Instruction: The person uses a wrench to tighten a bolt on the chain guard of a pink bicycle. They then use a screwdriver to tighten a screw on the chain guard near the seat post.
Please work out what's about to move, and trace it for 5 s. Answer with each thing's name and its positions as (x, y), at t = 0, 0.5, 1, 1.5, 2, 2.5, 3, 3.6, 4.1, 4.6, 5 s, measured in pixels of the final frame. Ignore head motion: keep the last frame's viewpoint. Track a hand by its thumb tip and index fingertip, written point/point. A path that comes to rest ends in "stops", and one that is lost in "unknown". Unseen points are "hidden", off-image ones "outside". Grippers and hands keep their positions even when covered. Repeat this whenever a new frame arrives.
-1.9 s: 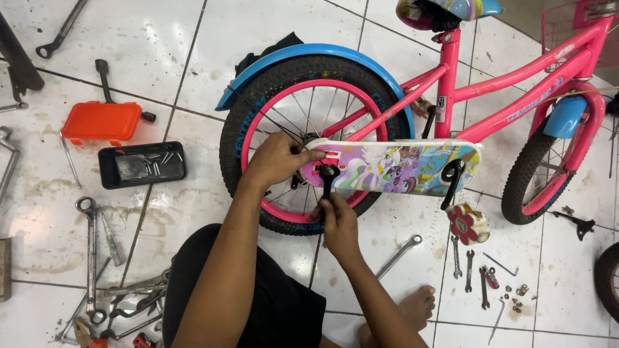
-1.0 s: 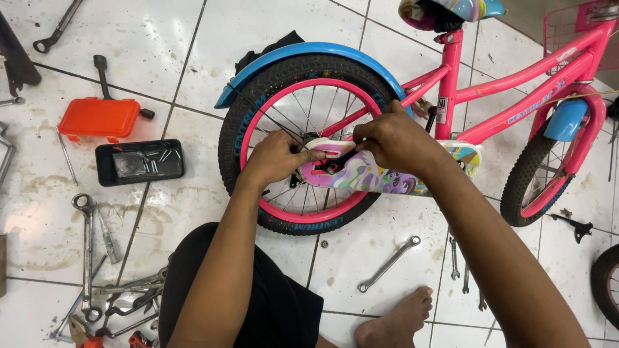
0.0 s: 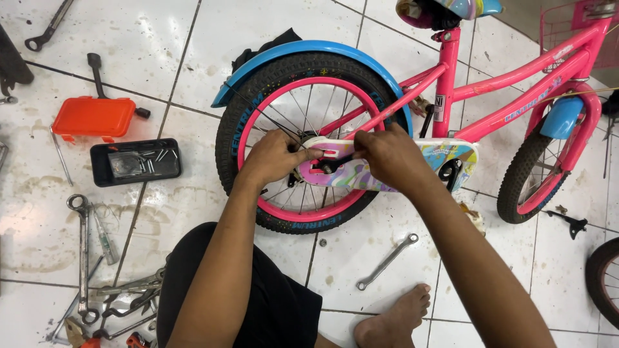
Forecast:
black open-end wrench: (354, 157) (325, 188) (318, 187) (373, 183) (350, 150) (340, 145) (345, 150) (346, 150) (346, 150) (359, 153) (349, 149)
left hand: (321, 157)/(298, 169) (320, 157)/(297, 167) (321, 155)/(297, 167) (319, 155)/(298, 166) (319, 158)/(296, 169) (321, 157)/(296, 168) (322, 156)/(298, 167) (318, 171)/(298, 166) (317, 168)/(297, 164) (321, 170)/(299, 166) (322, 170)/(301, 167)
right hand: (357, 155)/(356, 148) (323, 194)/(323, 197) (317, 193)/(315, 194) (369, 184)/(370, 183) (350, 150)/(355, 143) (340, 146)/(343, 143) (342, 153)/(345, 144) (341, 150)/(348, 146) (343, 151)/(353, 140) (357, 152)/(371, 147) (344, 147)/(357, 142)

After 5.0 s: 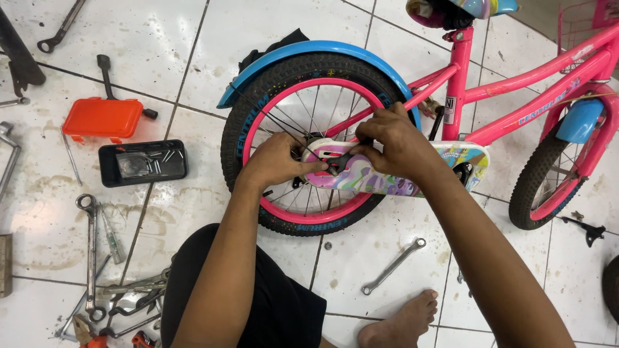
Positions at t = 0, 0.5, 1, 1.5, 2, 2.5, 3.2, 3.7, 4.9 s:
black open-end wrench: (356, 152) (354, 153) (353, 183) (309, 187) (319, 204) (372, 166) (353, 153) (355, 168) (389, 182)
left hand: (328, 173)/(306, 169) (328, 171)/(307, 168) (330, 168)/(307, 167) (327, 168)/(304, 168) (326, 163)/(303, 166) (325, 174)/(307, 166) (326, 175)/(308, 168) (323, 167)/(309, 166) (309, 171)/(304, 156)
right hand: (351, 149)/(364, 145) (349, 152)/(363, 147) (351, 183)/(362, 189) (299, 187)/(302, 198) (310, 210)/(315, 215) (382, 166)/(382, 163) (358, 154)/(358, 146) (362, 166)/(374, 166) (348, 193)/(377, 163)

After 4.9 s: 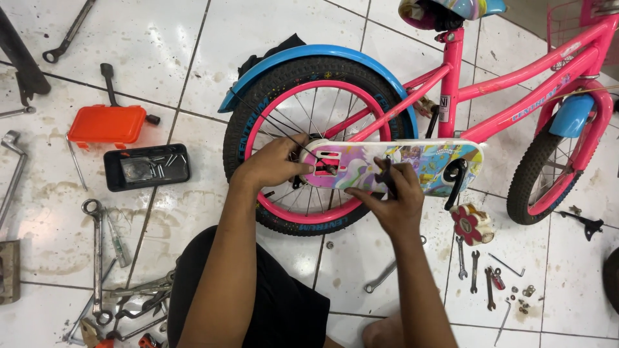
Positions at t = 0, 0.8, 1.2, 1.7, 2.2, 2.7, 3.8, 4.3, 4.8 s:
black open-end wrench: (389, 178) (376, 166) (384, 150) (384, 146) (387, 147) (392, 149) (365, 173) (361, 171) (361, 169)
left hand: (311, 169)/(306, 155) (323, 177)/(311, 158) (322, 174)/(317, 155) (326, 173)/(318, 149) (315, 157)/(311, 152) (306, 158)/(315, 156) (336, 163)/(326, 157) (338, 167)/(327, 160) (340, 170)/(329, 161)
right hand: (349, 190)/(376, 160) (359, 191)/(375, 155) (374, 152)/(374, 142) (373, 164)/(384, 142) (375, 164)/(386, 146) (377, 163)/(390, 145) (366, 176)/(366, 170) (363, 172)/(364, 170) (363, 167)/(360, 167)

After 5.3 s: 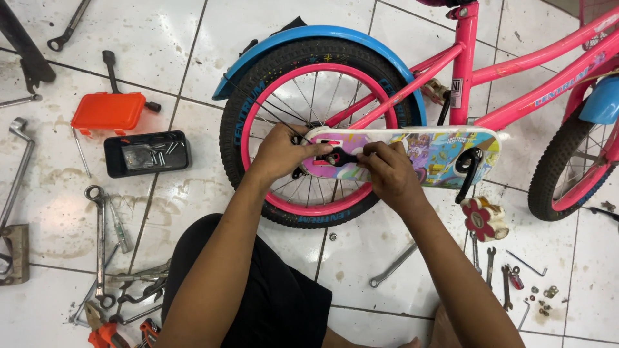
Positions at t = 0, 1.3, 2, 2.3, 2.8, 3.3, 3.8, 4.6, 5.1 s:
black open-end wrench: (358, 159) (321, 181) (297, 185) (320, 207) (364, 170) (357, 160) (334, 180) (334, 185) (383, 227)
left hand: (330, 152)/(320, 143) (328, 157)/(321, 149) (327, 153)/(317, 150) (329, 153)/(319, 150) (323, 133)/(309, 136) (324, 134)/(310, 138) (324, 133)/(310, 139) (319, 146)/(309, 140) (323, 165)/(302, 157)
right hand: (363, 157)/(360, 161) (316, 183)/(307, 187) (307, 174)/(295, 180) (321, 198)/(317, 204) (360, 168)/(357, 165) (362, 155)/(355, 157) (334, 180)/(335, 174) (333, 189)/(334, 182) (377, 219)/(380, 214)

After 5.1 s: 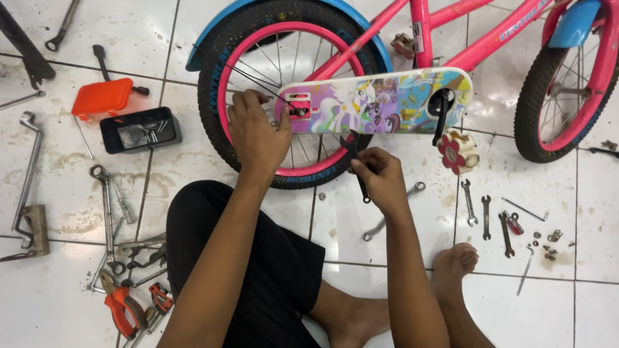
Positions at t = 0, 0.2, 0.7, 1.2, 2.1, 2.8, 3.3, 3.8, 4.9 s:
black open-end wrench: (358, 169) (358, 193) (351, 197) (355, 197) (343, 197) stops
silver axle nut: (322, 196) hidden hidden hidden (308, 133) (296, 107) stops
left hand: (286, 108)/(265, 102) (342, 183)/(335, 179) (323, 195)/(325, 195) (335, 195)/(341, 185) (306, 145)/(309, 118) (273, 99)/(265, 96) (277, 102)/(267, 99) (274, 104)/(251, 90) (293, 120)/(288, 71)
right hand: (351, 162)/(353, 157) (352, 189)/(355, 185) (350, 193)/(356, 193) (360, 197)/(359, 192) (297, 135)/(305, 125) (287, 113)/(294, 99) (295, 116)/(297, 108) (305, 113)/(306, 110) (321, 118)/(311, 93)

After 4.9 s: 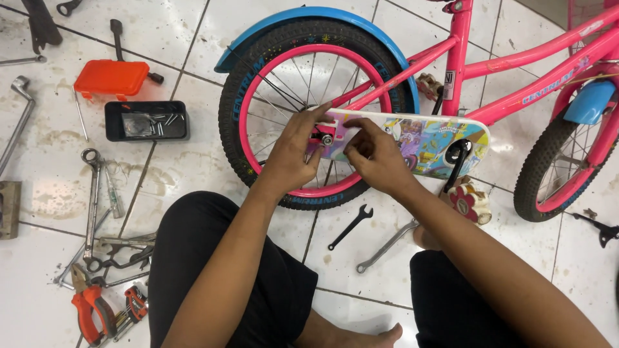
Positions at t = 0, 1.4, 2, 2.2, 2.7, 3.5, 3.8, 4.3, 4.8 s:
left hand: (322, 150)/(334, 105) (302, 155)/(320, 113) (302, 156)/(319, 114) (300, 156)/(319, 116) (299, 154)/(318, 114) (299, 154)/(317, 116) (301, 154)/(318, 117) (318, 159)/(319, 116) (320, 160)/(319, 116)
right hand: (349, 153)/(344, 126) (347, 165)/(340, 158) (345, 158)/(346, 193) (339, 164)/(333, 177) (348, 152)/(335, 135) (348, 146)/(334, 138) (347, 151)/(336, 121) (345, 154)/(332, 127) (342, 148)/(337, 172)

